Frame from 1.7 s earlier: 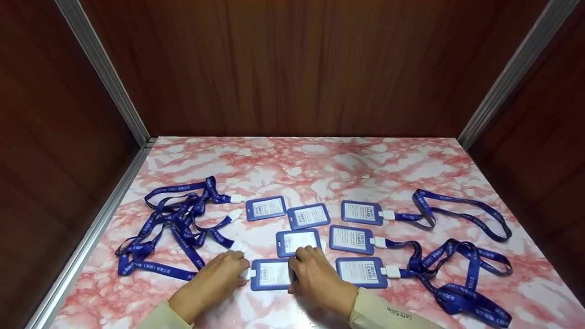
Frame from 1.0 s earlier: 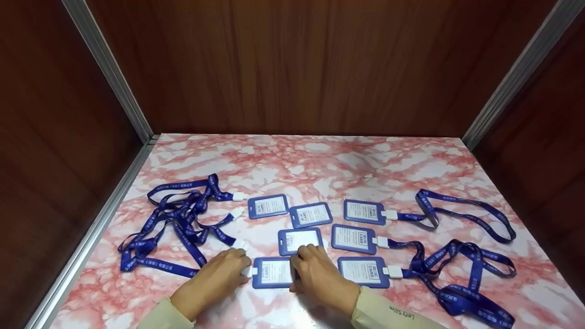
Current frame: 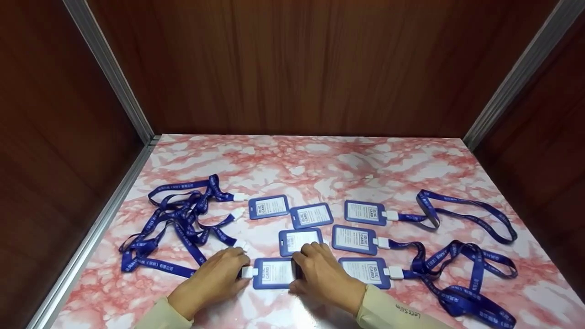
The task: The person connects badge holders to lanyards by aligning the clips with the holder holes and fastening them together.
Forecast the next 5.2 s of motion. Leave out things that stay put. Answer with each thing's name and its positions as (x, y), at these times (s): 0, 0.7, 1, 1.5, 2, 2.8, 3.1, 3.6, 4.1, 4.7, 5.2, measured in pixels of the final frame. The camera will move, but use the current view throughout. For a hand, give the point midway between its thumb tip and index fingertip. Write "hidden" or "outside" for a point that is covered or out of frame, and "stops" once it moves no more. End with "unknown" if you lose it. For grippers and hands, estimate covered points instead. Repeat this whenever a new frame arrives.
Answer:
blue lanyard with white clip: (212, 229) (212, 229) (212, 229) (205, 230) (204, 229) (203, 230) (202, 232) stops
left hand: (253, 271) (253, 258) (248, 250) (247, 242) (246, 242) (242, 245) (245, 244) (248, 245) stops
right hand: (297, 273) (301, 273) (304, 273) (307, 262) (311, 258) (311, 257) (313, 256) (313, 248) (313, 243) (316, 239) (316, 240)

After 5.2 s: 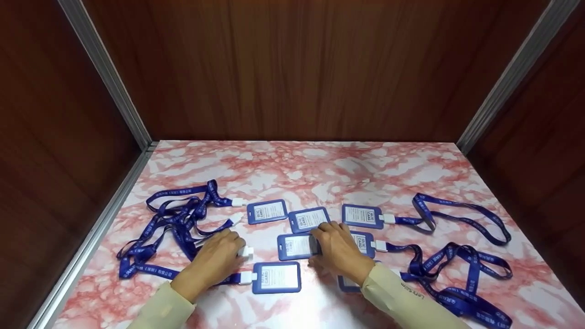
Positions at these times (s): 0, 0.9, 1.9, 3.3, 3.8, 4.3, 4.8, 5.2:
blue lanyard with white clip: (198, 239) (199, 240) (201, 241) (207, 247) (208, 247) (210, 246) stops
left hand: (249, 251) (248, 252) (252, 252) (268, 247) stops

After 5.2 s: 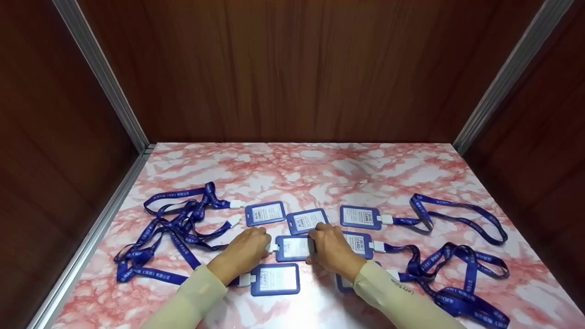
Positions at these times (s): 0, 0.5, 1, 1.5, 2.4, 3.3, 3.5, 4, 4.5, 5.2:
blue lanyard with white clip: (211, 248) (209, 247) (210, 246) (205, 247) (207, 247) (207, 246) (208, 245) (210, 245) (197, 240) (197, 240)
left hand: (271, 249) (271, 248) (272, 248) (272, 248) (276, 248) (276, 248) (276, 248) (276, 246) (265, 235) (248, 218)

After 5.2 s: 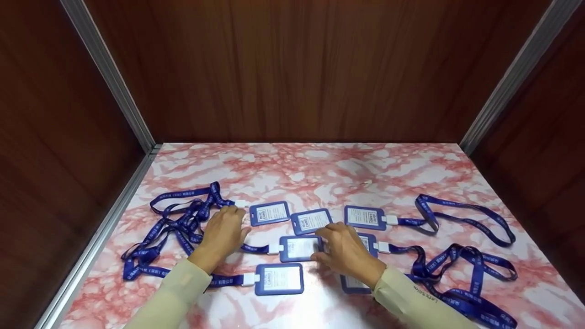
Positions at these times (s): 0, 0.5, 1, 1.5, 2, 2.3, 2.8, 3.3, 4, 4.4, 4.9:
left hand: (252, 218) (246, 218) (244, 221) (241, 219) (245, 219) (251, 220) (262, 225) (268, 227) (274, 231) stops
right hand: (317, 243) (318, 243) (318, 242) (318, 241) (320, 235) (323, 230) (327, 225) (327, 221) (328, 217) stops

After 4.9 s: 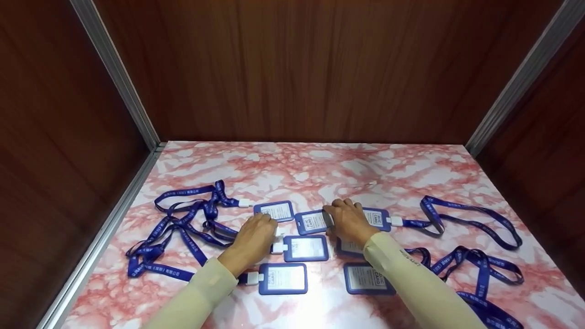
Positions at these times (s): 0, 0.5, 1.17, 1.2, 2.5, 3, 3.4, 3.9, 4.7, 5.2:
left hand: (279, 231) (280, 231) (287, 227) (287, 227) (287, 224) (290, 224) stops

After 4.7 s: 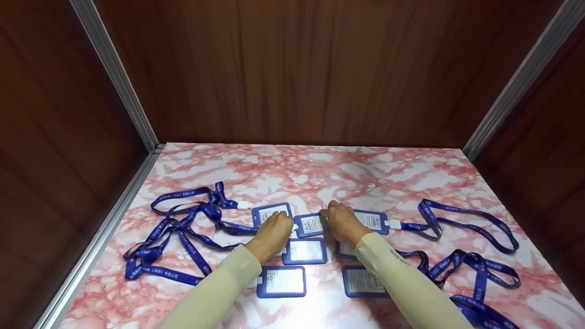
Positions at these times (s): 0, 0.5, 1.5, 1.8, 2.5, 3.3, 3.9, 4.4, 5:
left hand: (291, 228) (292, 227) (293, 225) (294, 228) (293, 226) (293, 227) (293, 225) (288, 223) (278, 219)

